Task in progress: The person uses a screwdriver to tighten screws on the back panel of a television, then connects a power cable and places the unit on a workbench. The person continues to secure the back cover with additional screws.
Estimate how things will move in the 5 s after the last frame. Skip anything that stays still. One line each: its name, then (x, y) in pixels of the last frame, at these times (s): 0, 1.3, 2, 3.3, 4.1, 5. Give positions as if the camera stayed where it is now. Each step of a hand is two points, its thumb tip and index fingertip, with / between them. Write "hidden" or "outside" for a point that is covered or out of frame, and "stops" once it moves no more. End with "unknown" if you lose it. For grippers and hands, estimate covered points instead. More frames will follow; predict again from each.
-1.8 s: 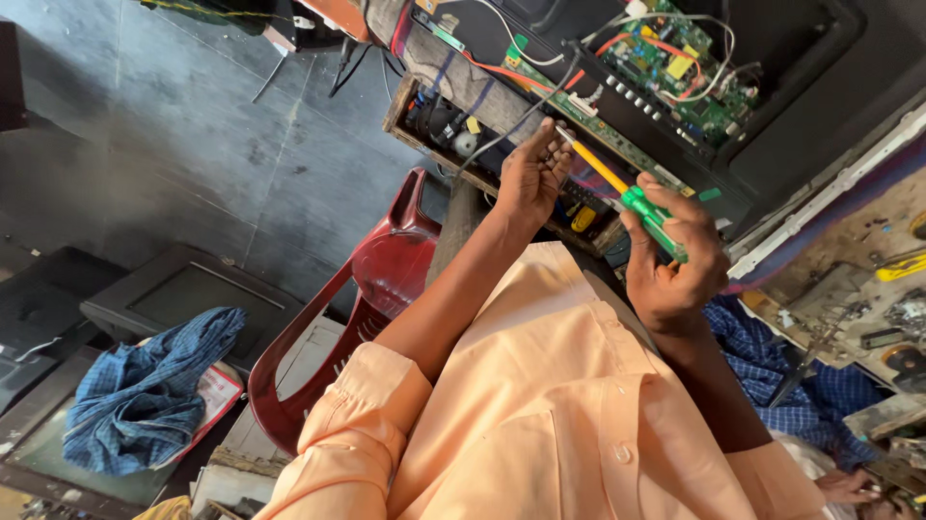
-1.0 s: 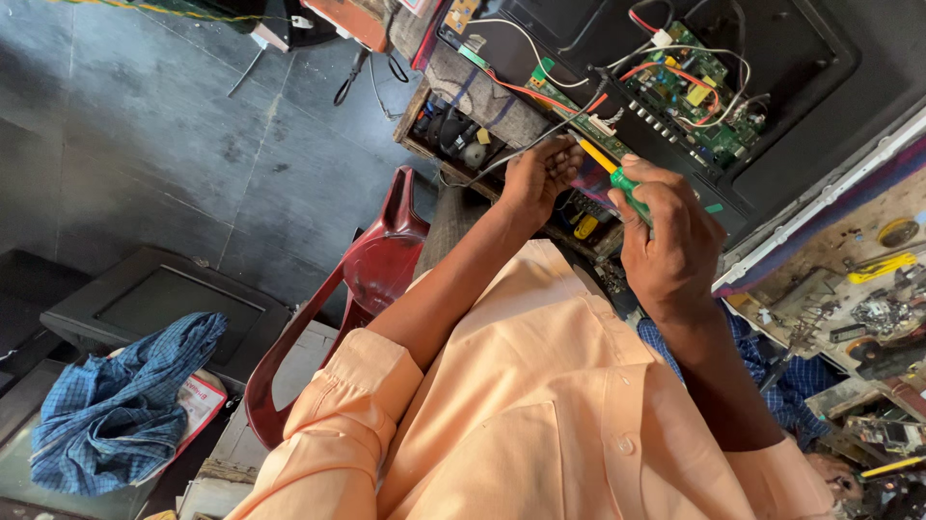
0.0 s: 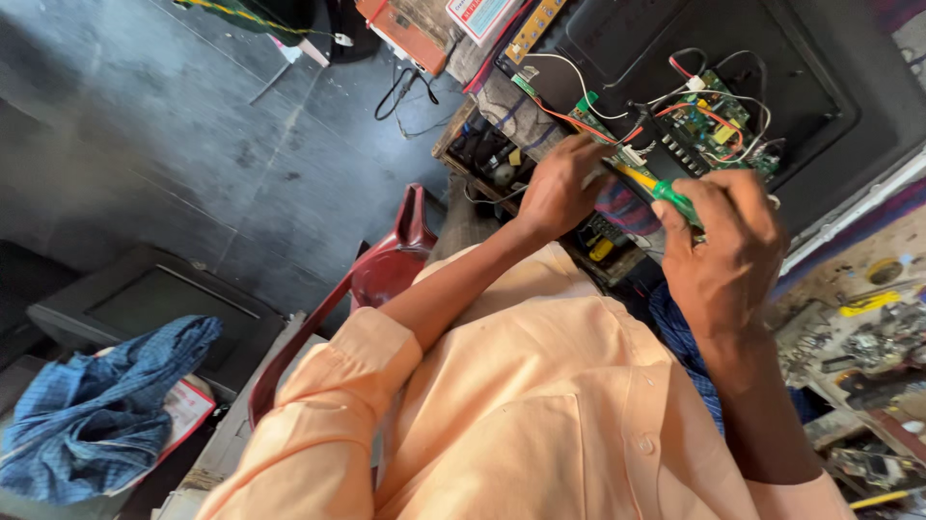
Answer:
green and yellow screwdriver: (654, 186) (625, 168) (633, 170) (643, 177) hidden (664, 346)
left hand: (609, 181)/(611, 158) (600, 156)/(596, 173) (597, 165)/(593, 162) (595, 157)/(595, 166) (597, 167)/(592, 180) (636, 216)/(619, 224)
right hand: (662, 214)/(683, 202) (667, 194)/(668, 189) (677, 195)/(675, 189) (650, 188)/(651, 173) (625, 362)/(626, 343) (665, 378)/(660, 357)

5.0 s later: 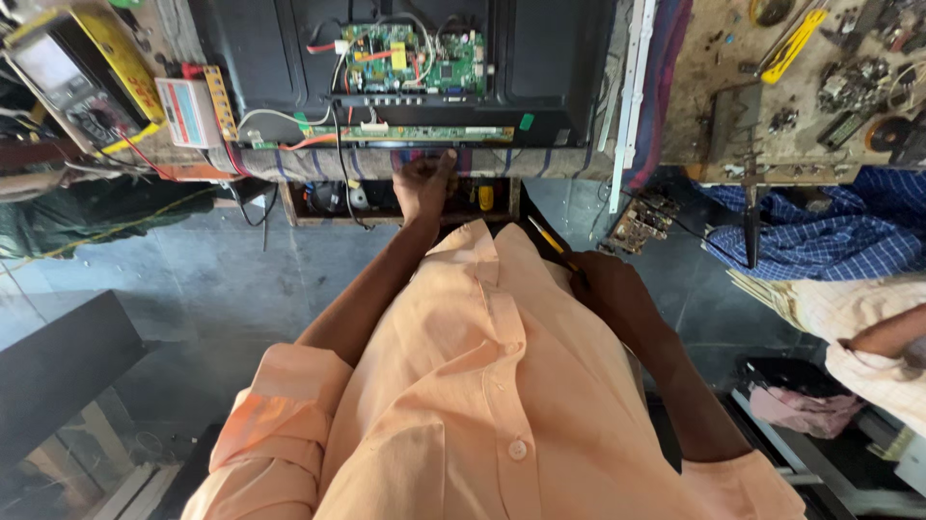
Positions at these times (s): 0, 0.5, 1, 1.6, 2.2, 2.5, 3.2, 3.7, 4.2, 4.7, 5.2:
green and yellow screwdriver: (558, 248) (628, 209) (662, 102) outside (223, 46) (271, 129) (517, 191) (615, 96) (605, 66) (565, 79) (565, 79)
dark power cable with plug: (346, 185) (346, 185) (346, 185) (346, 185) (363, 202) (358, 202) (354, 194) stops
left hand: (452, 154)/(449, 170) (450, 190)/(459, 180) (451, 189)/(454, 194) (428, 223)/(426, 230) (394, 232)/(396, 232) (333, 223)/(341, 231) (237, 179)/(212, 152) (245, 169)/(223, 143) (236, 162)/(220, 147) (239, 177)/(240, 170) (250, 172)/(252, 165)
right hand: (576, 279)/(567, 261) (642, 235)/(645, 219) (669, 124)/(674, 103) outside (221, 67)/(212, 47) (271, 159)/(270, 131) (486, 234)/(515, 212) (596, 142)/(612, 114) (589, 120)/(594, 85) (359, 150)/(362, 86) (319, 184)/(298, 140)

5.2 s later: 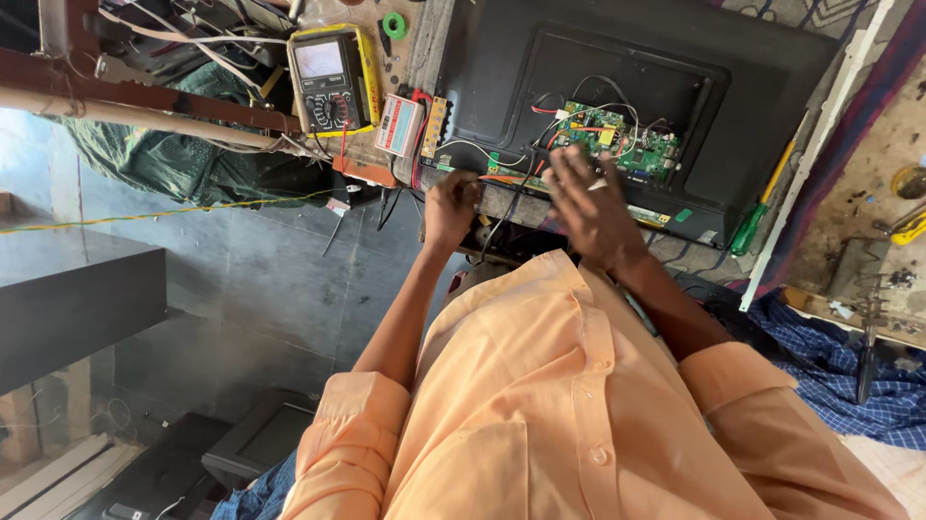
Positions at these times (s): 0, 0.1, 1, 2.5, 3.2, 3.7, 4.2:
dark power cable with plug: (496, 228) (496, 228) (530, 222) (479, 218) (511, 229) stops
left hand: (474, 185)/(475, 179) (479, 184)/(482, 176) (540, 237)/(525, 252) (497, 309)/(497, 305) (473, 326)/(473, 321) (448, 314)/(446, 310) (449, 361)/(447, 357)
right hand: (549, 211)/(548, 171) (528, 222)/(528, 183) (535, 258)/(540, 234) (879, 216)/(890, 212) (556, 304)/(543, 291) (470, 268)/(458, 233) (468, 260)/(464, 247)

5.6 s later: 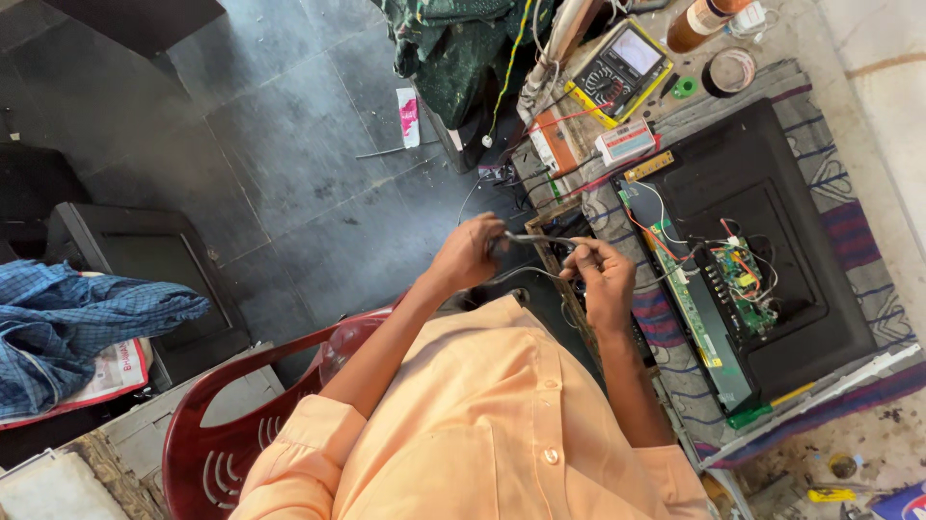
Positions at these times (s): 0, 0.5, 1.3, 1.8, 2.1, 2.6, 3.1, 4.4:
dark power cable with plug: (535, 240) (538, 245) (541, 234) (565, 284) (610, 292) (508, 293) (544, 250) (530, 222)
left hand: (493, 254)/(499, 242) (510, 245)/(517, 251) (506, 270)/(505, 265) (517, 255)/(500, 253) (506, 252)/(489, 264) (482, 196)/(529, 203) (464, 210)/(508, 204) (493, 223)/(513, 244)
right hand: (578, 246)/(570, 242) (584, 257)/(577, 249) (691, 233)/(670, 242) (692, 247)/(681, 218) (670, 281)/(667, 221) (532, 324)/(525, 298) (595, 315)/(582, 307) (544, 221)/(540, 204)

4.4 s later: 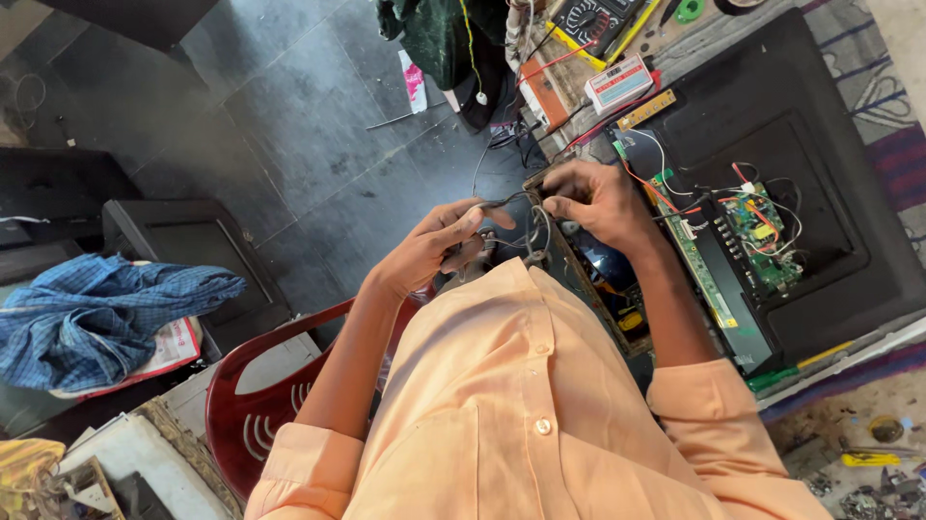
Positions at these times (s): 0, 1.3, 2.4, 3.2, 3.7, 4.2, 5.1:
dark power cable with plug: (524, 202) (460, 220) (500, 211) (533, 258) (530, 246) (540, 232) (560, 310)
left hand: (478, 209)/(505, 229) (404, 239)/(391, 249) (450, 185)/(456, 190) outside outside outside outside
right hand: (541, 199)/(539, 179) (579, 175)/(576, 158) (727, 287)/(721, 280) (593, 317)/(596, 309) (531, 358)/(538, 352) (533, 338)/(541, 334) (549, 345)/(559, 327)

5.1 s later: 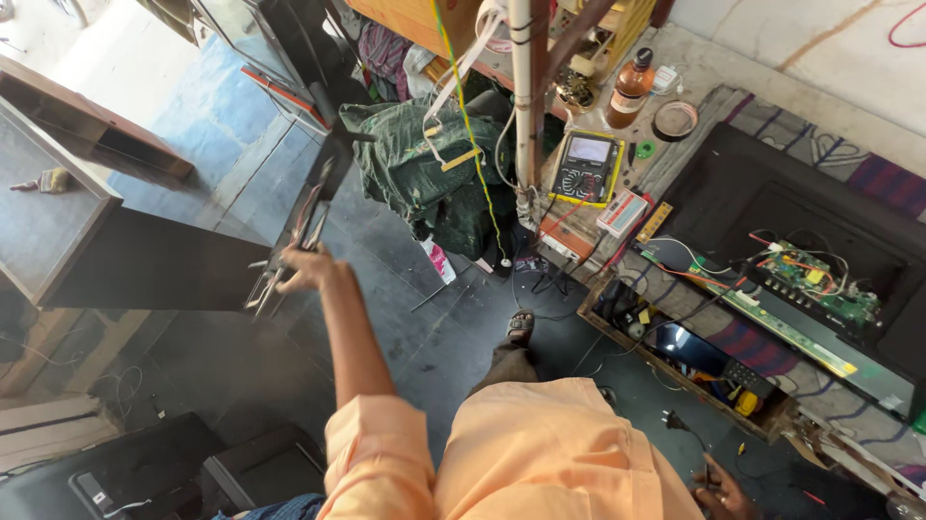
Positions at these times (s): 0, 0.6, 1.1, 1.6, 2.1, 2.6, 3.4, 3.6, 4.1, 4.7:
dark power cable with plug: (677, 422) (660, 424) (632, 409) (620, 408) (636, 413) (624, 396) outside outside outside outside
black plastic TV back cover: (304, 220) (412, 354) (484, 395) (495, 384) (506, 365) (528, 390) (668, 509) outside outside outside
left hand: (284, 253)/(276, 271) (382, 394)/(339, 377) (454, 431)/(421, 409) (512, 450)/(477, 419) (459, 354)/(438, 327) (436, 289)/(472, 321) (582, 431)/(585, 458) (607, 463)/(604, 480) (665, 505)/(638, 509) (661, 498)/(639, 505)
right hand: (687, 464)/(685, 441) (694, 440)/(682, 424) (575, 500)/(565, 437) (550, 449)/(536, 438) (558, 451)/(541, 432) (599, 451)/(588, 422) outside outside outside outside

